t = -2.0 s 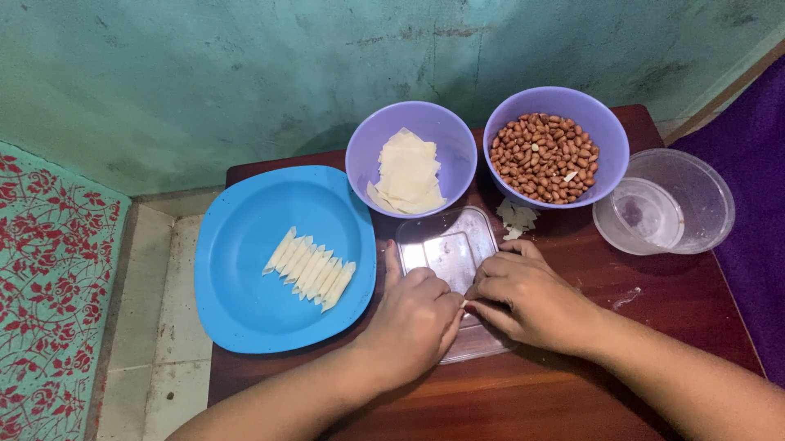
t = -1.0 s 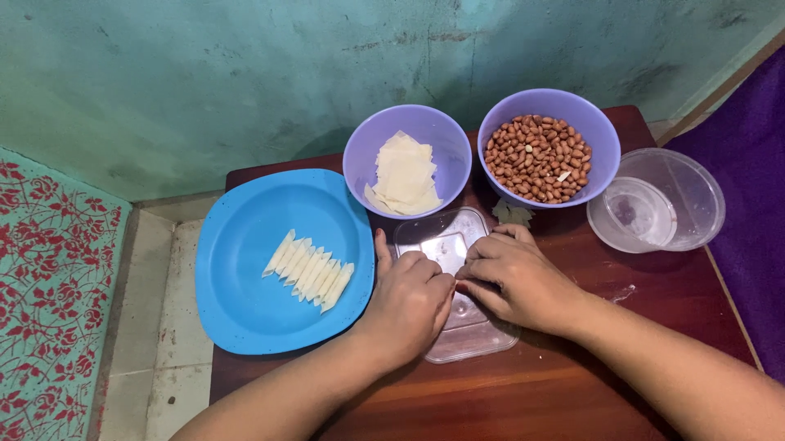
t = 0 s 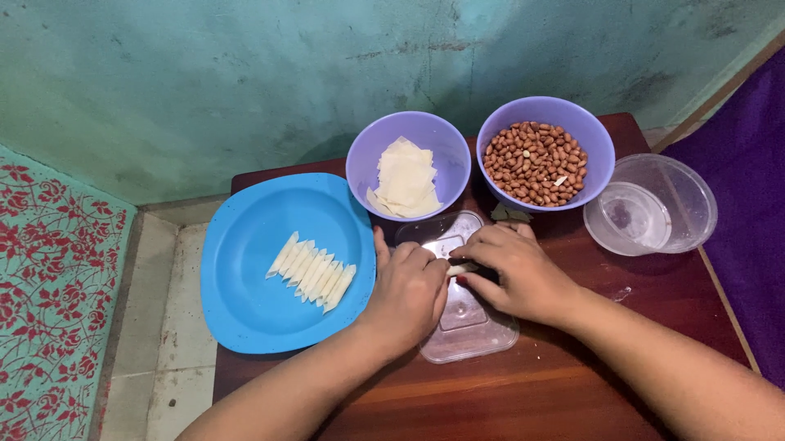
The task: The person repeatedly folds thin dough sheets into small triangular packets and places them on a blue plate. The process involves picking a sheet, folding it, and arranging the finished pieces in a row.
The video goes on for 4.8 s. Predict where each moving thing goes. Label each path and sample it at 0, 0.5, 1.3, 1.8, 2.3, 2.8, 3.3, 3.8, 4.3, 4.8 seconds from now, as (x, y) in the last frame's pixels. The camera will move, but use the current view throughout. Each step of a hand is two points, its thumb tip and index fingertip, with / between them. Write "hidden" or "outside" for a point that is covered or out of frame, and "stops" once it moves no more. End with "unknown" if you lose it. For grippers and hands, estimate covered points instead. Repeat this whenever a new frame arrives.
rolled dough packet: (457, 269) (480, 313) (482, 292) (474, 291) (429, 272) (265, 232) (282, 248) stops
left hand: (445, 278)/(444, 268) (467, 322)/(461, 327) (460, 306)/(476, 291) (461, 305)/(465, 295) (426, 279)/(430, 279) (255, 243)/(262, 246) (267, 250)/(277, 254) (266, 248)/(275, 254) (274, 244)/(274, 254) (271, 244)/(276, 252)
right hand: (465, 279)/(459, 261) (475, 329)/(456, 302) (473, 305)/(469, 296) (470, 304)/(466, 290) (476, 299)/(465, 272) (473, 299)/(464, 279) (473, 304)/(463, 286) (463, 316)/(459, 307) (462, 319)/(458, 312) (461, 322)/(457, 315)

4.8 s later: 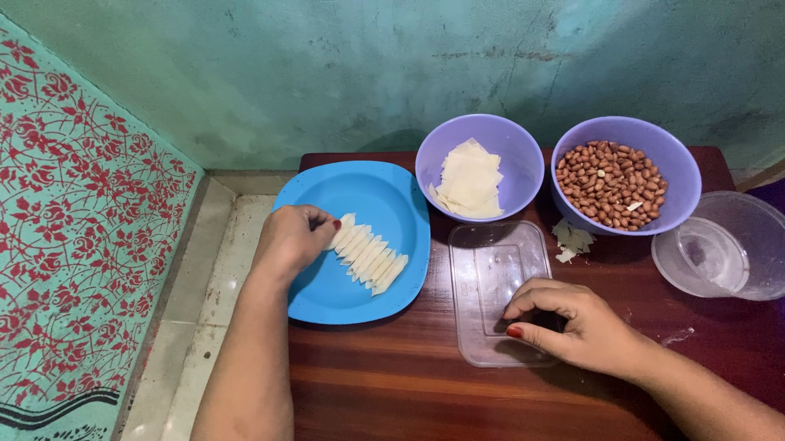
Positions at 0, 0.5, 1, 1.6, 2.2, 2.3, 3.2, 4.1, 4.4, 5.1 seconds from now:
thin square dough sheet: hidden hidden hidden (478, 198) (510, 292) (506, 312) (502, 304) (506, 300) (500, 302) (498, 301)
left hand: (332, 223)/(334, 231) (325, 194)/(336, 192) (474, 181)/(482, 168) (488, 173)/(495, 168) (495, 267)/(500, 268) (494, 283)/(495, 284) (491, 310)/(495, 276) (483, 333)/(500, 321) (486, 343)/(493, 326) (475, 335)/(491, 314)
right hand: (511, 330)/(506, 322) (514, 328)/(509, 322) (505, 330)/(511, 325) (507, 332)/(517, 326) (535, 332)/(528, 255) (522, 328)/(512, 282) (538, 293)/(525, 265) (556, 284)/(523, 274) (558, 314)/(518, 302) (568, 306)/(521, 286)

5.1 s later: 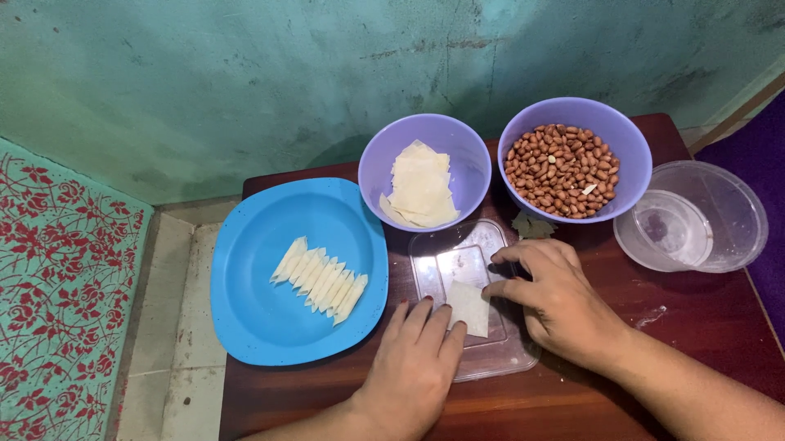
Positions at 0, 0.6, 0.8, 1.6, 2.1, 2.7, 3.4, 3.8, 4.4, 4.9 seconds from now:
thin square dough sheet: (467, 309) (469, 306) (474, 304) (468, 301) (471, 302) (470, 315) (466, 322) (477, 327) (478, 324) (473, 310)
left hand: (447, 350)/(460, 324) (444, 357)/(457, 327) (448, 354)/(463, 322) (452, 357)/(461, 331) (451, 357)/(458, 336) (443, 337)/(444, 345) (450, 336)/(454, 298) (454, 339)/(466, 336) (458, 361)/(462, 344) (453, 365)/(468, 336)
right hand: (539, 302)/(488, 289) (526, 301)/(486, 296) (543, 301)/(495, 290) (489, 316)/(464, 282) (489, 298)/(484, 262) (483, 313)/(486, 300) (479, 346)/(468, 294) (470, 348)/(458, 307) (520, 320)/(478, 318) (501, 320)/(467, 291)

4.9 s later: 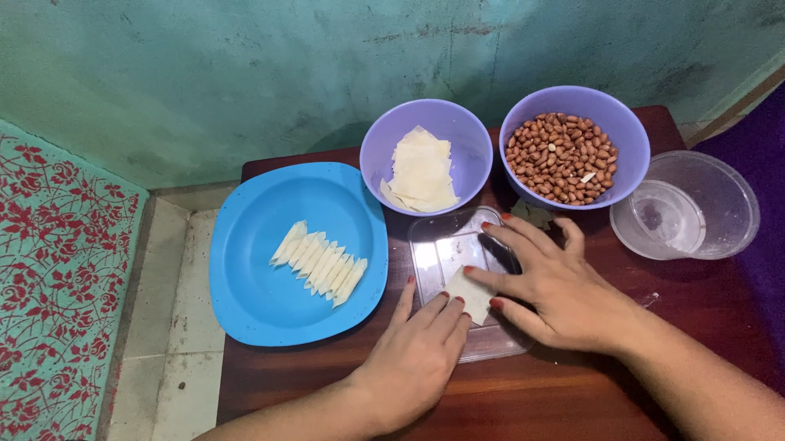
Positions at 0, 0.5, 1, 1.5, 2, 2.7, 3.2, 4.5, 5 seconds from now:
thin square dough sheet: (471, 294) (469, 294) (471, 305) (481, 319) (478, 321) (478, 295) stops
left hand: (450, 348)/(465, 319) (452, 348)/(477, 315) (446, 330)/(455, 333) (456, 331)/(469, 324) (462, 317)/(460, 305) (466, 335)/(472, 319) (457, 342)/(471, 314) (455, 339)/(466, 311) (453, 336)/(463, 310)
right hand: (498, 304)/(465, 275) (495, 295)/(462, 273) (510, 303)/(476, 284) (484, 327)/(486, 330) (477, 316)/(476, 315) (497, 283)/(487, 262) (539, 309)/(467, 282) (544, 305)/(465, 272) (520, 298)/(490, 292)

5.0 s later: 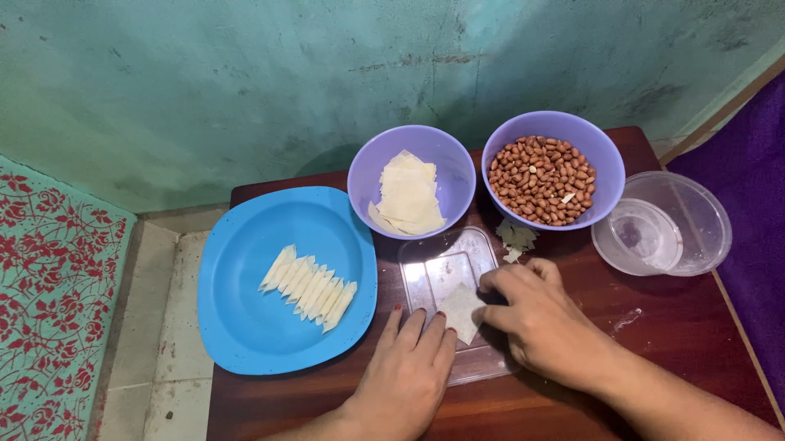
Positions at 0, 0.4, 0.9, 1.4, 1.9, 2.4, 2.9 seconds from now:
reddish-brown peanut: hidden hidden hidden hidden hidden (548, 167) (467, 318)
left hand: (441, 359)/(450, 332) (442, 366)/(454, 329) (424, 364)/(455, 329) (441, 355)/(452, 324) (434, 362)/(454, 324) (460, 353)/(449, 343) (460, 346)/(453, 338)
right hand: (506, 318)/(477, 312) (498, 318)/(473, 310) (622, 168)/(602, 148) (600, 169)/(572, 155) (529, 187)/(531, 184) (556, 175)/(561, 165) (476, 320)/(470, 317)

